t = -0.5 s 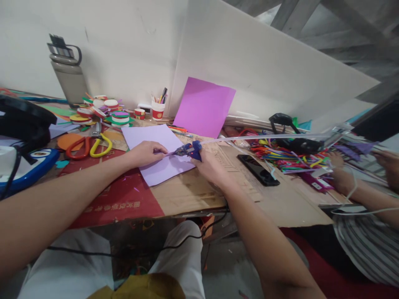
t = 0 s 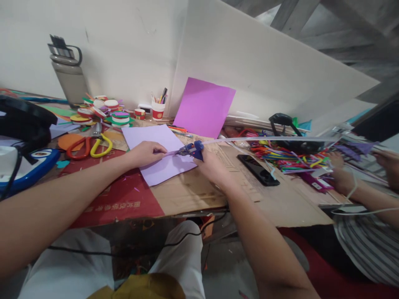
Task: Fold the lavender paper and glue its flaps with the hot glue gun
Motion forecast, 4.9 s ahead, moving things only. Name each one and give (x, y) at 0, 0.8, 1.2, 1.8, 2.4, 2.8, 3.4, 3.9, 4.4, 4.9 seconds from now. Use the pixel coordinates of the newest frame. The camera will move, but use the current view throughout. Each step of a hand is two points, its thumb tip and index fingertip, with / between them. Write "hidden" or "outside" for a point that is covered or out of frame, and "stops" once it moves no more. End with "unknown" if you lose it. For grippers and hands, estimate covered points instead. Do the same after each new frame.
blue hot glue gun: (193, 149) (200, 150) (195, 151) (205, 148) (206, 147) (207, 146) (213, 145) (217, 141) (212, 142) (207, 143)
left hand: (166, 154)/(168, 154) (169, 161)/(173, 157) (169, 161)/(174, 157) (172, 161)/(174, 158) (187, 155)/(190, 154) (188, 154)/(190, 153) (189, 153)/(189, 153) (188, 156)/(189, 146) (181, 166)/(181, 152) (177, 168)/(179, 154)
right hand: (195, 158)/(194, 151) (201, 157)/(200, 150) (197, 159)/(195, 152) (205, 155)/(204, 149) (206, 154)/(205, 148) (207, 154)/(205, 147) (212, 152)/(210, 145) (214, 149)/(213, 146) unknown

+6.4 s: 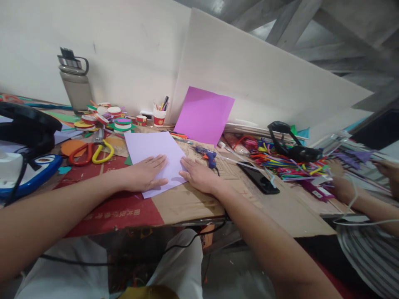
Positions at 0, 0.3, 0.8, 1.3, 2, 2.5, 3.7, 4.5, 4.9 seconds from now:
lavender paper: (156, 161) (157, 161) (157, 158) (158, 158) (159, 159) (158, 159) (161, 157) stops
left hand: (167, 182)/(169, 163) (170, 180)/(169, 162) (170, 172)/(167, 158) (165, 167)/(162, 154) (165, 167)/(160, 152) (159, 169)/(158, 154) (159, 166)/(159, 166) (152, 167)/(155, 166) (152, 166)/(153, 167)
right hand: (179, 172)/(181, 162) (174, 173)/(175, 158) (171, 172)/(171, 160) (175, 169)/(173, 164) (176, 170)/(178, 160) (174, 169)/(170, 162) (179, 163)/(176, 156) (208, 158)/(216, 161) (214, 158)/(211, 158)

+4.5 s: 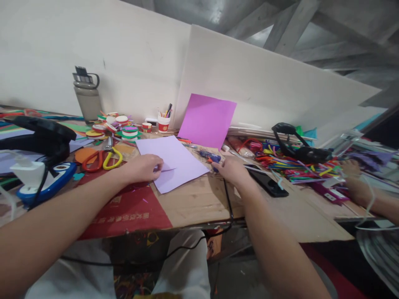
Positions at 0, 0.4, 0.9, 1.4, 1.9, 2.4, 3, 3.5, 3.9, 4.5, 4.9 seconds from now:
blue hot glue gun: (213, 158) (212, 158) (223, 141) (210, 142) (192, 160) (190, 163) (183, 166) (174, 169) (173, 169) (173, 169) (179, 167)
right hand: (213, 162)/(220, 164) (219, 161)/(216, 162) (219, 152)/(220, 149) (211, 153)/(211, 152) (195, 171)/(194, 166) (194, 171)/(193, 167) (185, 174)/(188, 170) (177, 177)/(180, 174) (176, 178)/(179, 173) (177, 178)/(179, 173) (181, 175)/(185, 173)

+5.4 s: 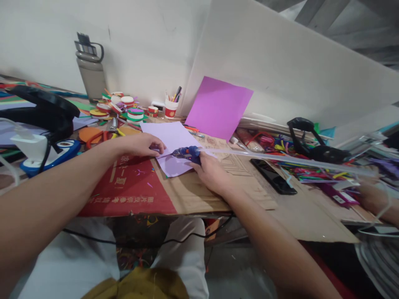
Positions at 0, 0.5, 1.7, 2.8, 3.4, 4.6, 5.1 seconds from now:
blue hot glue gun: (189, 154) (184, 155) (183, 157) (192, 154) (178, 157) (201, 150) (223, 142)
right hand: (191, 162)/(193, 157) (188, 163)/(188, 153) (185, 166)/(184, 157) (192, 164)/(194, 158) (180, 165)/(184, 163) (201, 159)/(201, 159) (220, 145)/(217, 151)

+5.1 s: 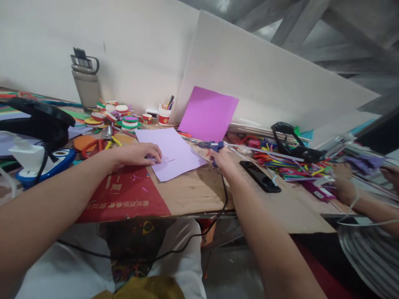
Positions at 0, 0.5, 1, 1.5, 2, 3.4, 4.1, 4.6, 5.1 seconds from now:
left hand: (156, 164)/(160, 165) (161, 166)/(166, 159) (162, 167)/(166, 163) (163, 172)/(169, 164) (158, 159)/(160, 152) (152, 157)/(157, 149) (150, 155)/(158, 150) (149, 154)/(157, 149) (156, 152)/(157, 144)
right hand: (211, 150)/(209, 155) (212, 151)/(215, 155) (210, 148)/(214, 153) (203, 142)/(204, 144) (171, 170)/(168, 159) (163, 174)/(160, 162) (149, 180)/(148, 160) (159, 165)/(154, 154) (161, 161)/(157, 155)

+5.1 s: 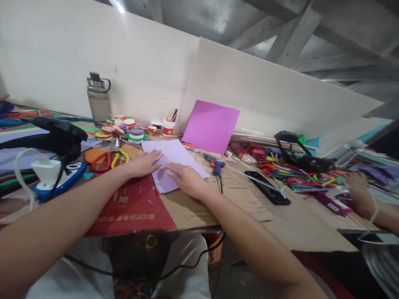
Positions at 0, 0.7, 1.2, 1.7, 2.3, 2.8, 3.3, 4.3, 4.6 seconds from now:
left hand: (162, 163)/(163, 154) (161, 175)/(164, 160) (168, 173)/(166, 158) (166, 164)/(168, 157) unknown
right hand: (168, 172)/(163, 166) (174, 175)/(173, 169) (173, 175)/(173, 169) (173, 176)/(174, 170) (170, 183)/(169, 169) (182, 173)/(182, 170) (171, 191)/(168, 169) (174, 177)/(169, 174) (175, 192)/(166, 173)

